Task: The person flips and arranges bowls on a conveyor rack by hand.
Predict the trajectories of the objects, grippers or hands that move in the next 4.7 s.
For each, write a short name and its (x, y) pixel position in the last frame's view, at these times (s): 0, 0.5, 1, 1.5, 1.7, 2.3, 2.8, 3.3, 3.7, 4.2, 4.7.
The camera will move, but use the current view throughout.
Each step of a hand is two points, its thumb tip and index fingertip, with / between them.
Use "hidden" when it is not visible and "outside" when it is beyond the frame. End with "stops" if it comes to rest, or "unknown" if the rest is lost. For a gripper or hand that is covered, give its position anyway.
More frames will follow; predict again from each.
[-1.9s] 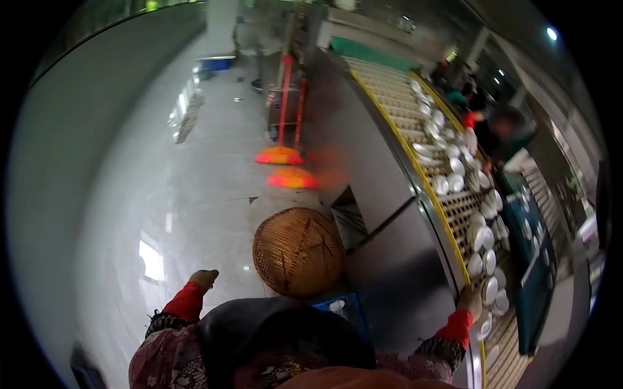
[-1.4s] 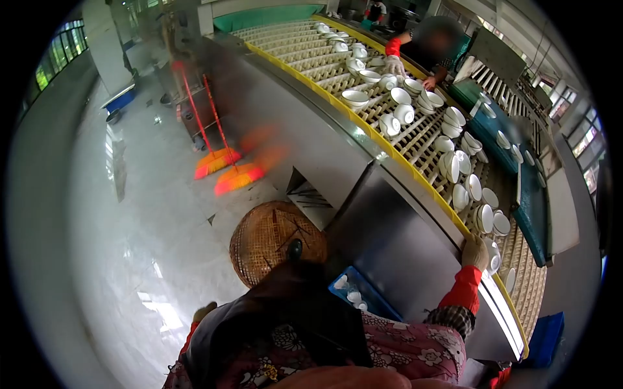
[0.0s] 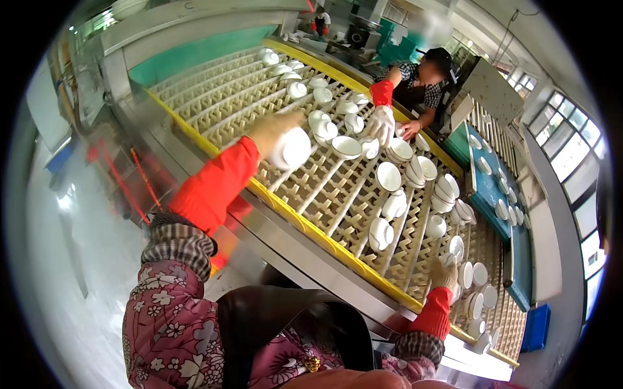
white bowl: (290, 148) (248, 132) stops
white bowl: (324, 130) (326, 132) (306, 118) (290, 122) stops
white bowl: (447, 263) (445, 265) (440, 273) (371, 209) (329, 157) (325, 163) stops
white bowl: (346, 147) (346, 147) (346, 147) (346, 147) (346, 147) (352, 145) (287, 146) stops
white bowl: (388, 176) (388, 176) (388, 176) (388, 176) (388, 176) (387, 176) (348, 171) (340, 178) (352, 180) stops
white bowl: hidden (454, 243) (454, 243) (454, 243) (454, 243) (454, 243) (454, 243) (453, 243) (445, 244) (435, 245) (435, 250)
left hand: (296, 154)/(298, 128) (329, 125)/(316, 123) (315, 118)/(316, 104) (297, 133)/(294, 123) (291, 143)/(293, 128) (353, 158)/(344, 152) (289, 125)/(281, 115) (296, 141)/(292, 124) (376, 199)/(379, 176) (388, 211)/(384, 196) (407, 280)/(410, 267)
right hand: (436, 259)/(453, 255) (430, 264)/(440, 268) (424, 274)/(432, 277) (374, 210)/(373, 201) (361, 173)/(363, 164) (373, 184)/(381, 188) (382, 168)/(377, 169) (443, 247)/(448, 250) (419, 233)/(416, 229) (406, 235)/(406, 233) (446, 240)/(445, 236)

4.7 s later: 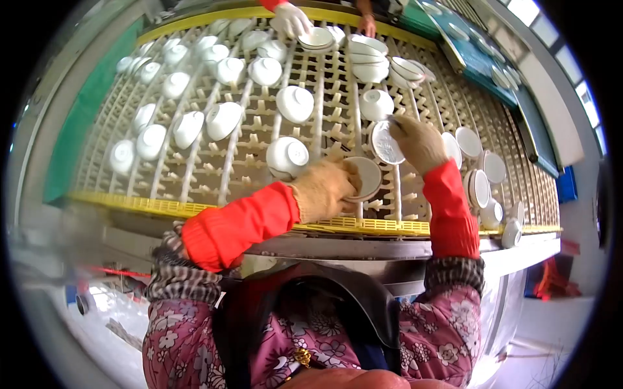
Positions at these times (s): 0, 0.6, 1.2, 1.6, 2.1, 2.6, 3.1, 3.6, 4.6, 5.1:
white bowl: (387, 142) (388, 141) (378, 143) (401, 149) (388, 131) (384, 142) (373, 154) (417, 160) (393, 172) (395, 199)
white bowl: (358, 179) (243, 168) stops
black chopstick: hidden hidden hidden hidden hidden hidden (393, 167) (400, 177) (413, 197) (427, 185)
left hand: (352, 209)/(350, 189) (284, 123)/(262, 102) (384, 136)/(373, 121) (407, 151)/(401, 127) (385, 124)/(385, 118) (391, 131)/(379, 119) (383, 144)/(363, 129) (433, 178)/(424, 140) (405, 169)/(413, 165) (406, 185)/(410, 181)
right hand: (391, 126)/(390, 120) (421, 139)/(408, 144) (383, 165)/(382, 162) (386, 191)/(384, 176) (425, 146)/(412, 154) (445, 159)/(423, 158) (398, 198)/(389, 198) (398, 190)/(394, 196) (419, 211)/(417, 207) (428, 197)/(434, 164)

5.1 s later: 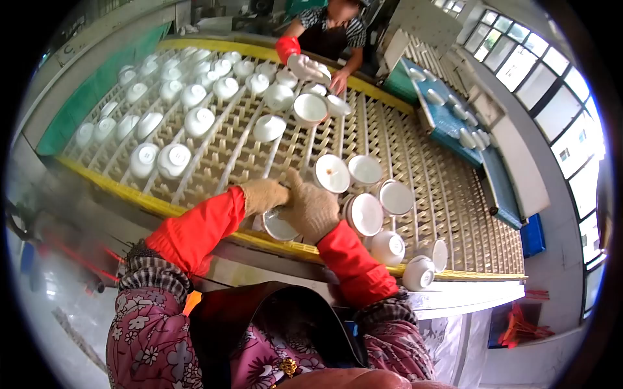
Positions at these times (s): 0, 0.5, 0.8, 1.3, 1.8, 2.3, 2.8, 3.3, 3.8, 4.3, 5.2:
white bowl: (279, 224) (300, 176) (293, 190) (286, 215) (320, 215) (329, 206) (319, 211) (342, 195) (322, 201) stops
stained white bowl: (331, 173) (331, 173) (331, 173) (331, 173) (331, 173) (331, 173) (331, 173) (331, 173) (331, 173) (338, 165) (220, 162)
clear plastic wrapper: hidden (303, 172) (303, 185) (312, 194) hidden hidden hidden hidden (481, 246) hidden hidden
black chopstick: (283, 197) (303, 189) (314, 185) (329, 189) (339, 188) (344, 192) (364, 193) (396, 195) hidden hidden (433, 238)
left hand: (277, 203)/(286, 202) (298, 182)/(289, 158) (285, 188)/(287, 172) (281, 203)/(283, 200) (338, 194)/(334, 183) (329, 198)/(333, 183) (330, 196)/(338, 187) (356, 199)/(353, 176) (218, 159)/(190, 144) (333, 184)/(326, 173) (377, 242)/(377, 228)
right hand: (283, 210)/(291, 176) (308, 212)/(318, 198) (307, 212)/(319, 208) (311, 204)/(316, 187) (336, 199)/(340, 175) (348, 202)/(352, 196) (352, 211)/(344, 208) (366, 222)/(364, 212) (486, 267)/(491, 262) (486, 328)/(484, 333) (452, 200)/(439, 195)

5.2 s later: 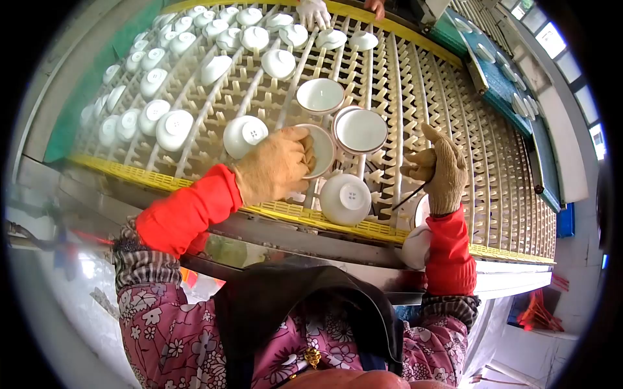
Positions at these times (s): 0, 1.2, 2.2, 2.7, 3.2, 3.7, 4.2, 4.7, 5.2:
white bowl: (311, 151) (198, 141) stops
white bowl: (360, 129) (355, 130) (308, 103) (215, 103) stops
white bowl: (319, 95) (319, 95) (316, 97) (314, 97) (280, 82) (263, 88) stops
white bowl: hidden hidden (296, 167) (296, 167) (296, 167) (299, 150) (293, 134) (274, 132) (274, 132)
white bowl: (417, 248) (417, 248) (447, 262) (447, 255) (424, 135) (379, 132) stops
white bowl: (422, 211) (422, 211) (422, 211) (422, 211) (422, 211) (422, 211) (422, 211) (422, 211) (430, 222)
left hand: (307, 191)/(306, 171) (347, 156)/(335, 139) (304, 93)/(309, 71) (325, 115)/(314, 84) (284, 81)/(271, 77) (306, 162)/(296, 129) (291, 120)/(277, 95) (351, 121)/(342, 111) (358, 192)/(333, 175)
right hand: (443, 139)/(425, 131) (451, 229)/(472, 205) (437, 243)/(440, 232) (442, 237)/(438, 234) (458, 120)/(435, 116) (449, 198)/(446, 190) (447, 202)/(445, 194) (448, 205)/(445, 199) (427, 230)/(426, 204)

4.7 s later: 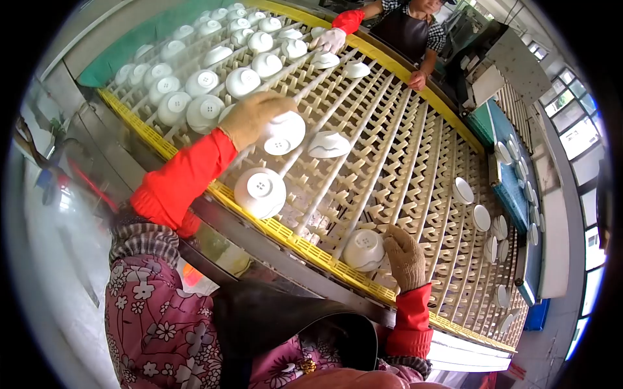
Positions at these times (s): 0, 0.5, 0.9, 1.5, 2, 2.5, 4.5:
white bowl: (329, 145) (329, 145) (329, 145) (347, 151) (367, 144) (448, 231) (448, 231)
white bowl: (363, 250) (361, 251) (367, 251) (374, 228) (356, 210) (355, 221) (281, 175)
white bowl: (260, 192) (262, 194) (303, 204) (311, 193) stops
white bowl: (463, 191) (463, 191) (463, 191) (463, 191) (463, 191) (463, 191) (405, 226)
white bowl: (481, 218) (481, 218) (481, 218) (481, 218) (481, 218) (481, 218) (468, 269)
left hand: (289, 112)/(289, 107) (281, 189)/(265, 168) (321, 206)/(322, 181) (341, 158)/(339, 130) (336, 135)/(345, 108) (387, 216)/(384, 191) (437, 219)/(427, 218)
right hand: (388, 240)/(388, 234) (351, 257)/(357, 226) (366, 269)/(371, 226) (383, 220)/(385, 195) (399, 265)/(396, 251) (440, 282)/(437, 275) (481, 278)/(480, 274)

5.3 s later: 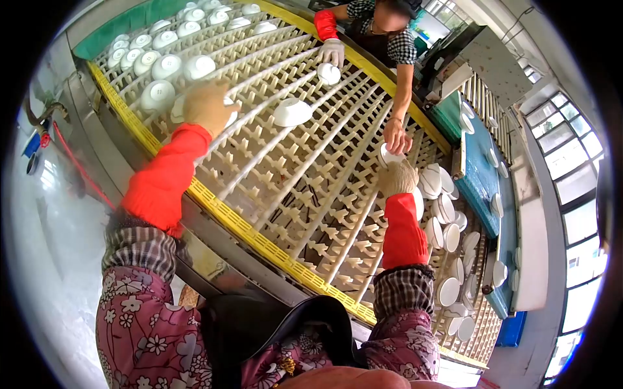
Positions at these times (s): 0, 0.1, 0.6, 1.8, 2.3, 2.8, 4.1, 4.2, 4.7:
white bowl: (416, 202) (416, 202) (411, 201) hidden (263, 157) stops
white bowl: hidden hidden (434, 229) (352, 180) (337, 162) (349, 169) (360, 189) stops
white bowl: hidden hidden (443, 205) (443, 205) (440, 208) (365, 217) (345, 222) stops
white bowl: hidden hidden hidden hidden hidden (445, 237) (410, 209) (386, 189) (394, 207)
white bowl: hidden hidden hidden (461, 270) (461, 270) (461, 270) (432, 269) (428, 263) (399, 206)
left hand: (239, 109)/(226, 90) (256, 123)/(247, 98) (277, 163)/(274, 134) (303, 187)/(310, 154) (328, 207)/(318, 187) (347, 172)/(359, 149) (417, 188)/(415, 184) (390, 167)/(385, 157) (384, 205)/(385, 186)
right hand: (379, 167)/(388, 169) (376, 157)/(381, 162) (394, 207)/(409, 199) (410, 187)/(405, 180) (420, 213)/(427, 216) (389, 200)/(376, 197) (428, 266)/(433, 264) (431, 258)/(439, 252) (452, 278)/(463, 267)

